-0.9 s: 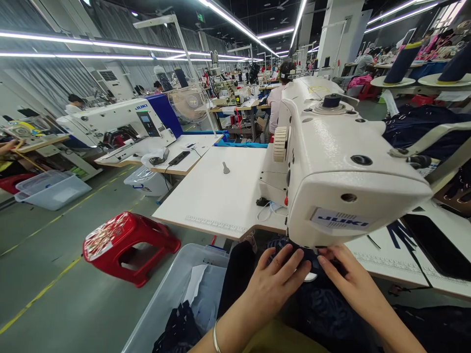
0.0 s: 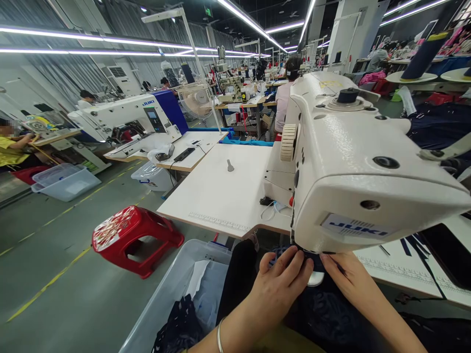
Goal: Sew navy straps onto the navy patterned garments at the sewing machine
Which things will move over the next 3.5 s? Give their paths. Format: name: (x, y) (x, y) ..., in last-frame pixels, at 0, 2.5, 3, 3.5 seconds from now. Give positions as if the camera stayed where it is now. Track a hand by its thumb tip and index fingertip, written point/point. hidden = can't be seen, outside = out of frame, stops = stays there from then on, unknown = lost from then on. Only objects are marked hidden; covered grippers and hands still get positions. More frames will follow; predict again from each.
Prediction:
navy patterned garment with straps: (320, 309) (348, 304) (343, 314) (317, 320)
left hand: (295, 276)/(310, 264) (231, 272)/(221, 284) (192, 260)/(187, 264) (267, 258)/(267, 261)

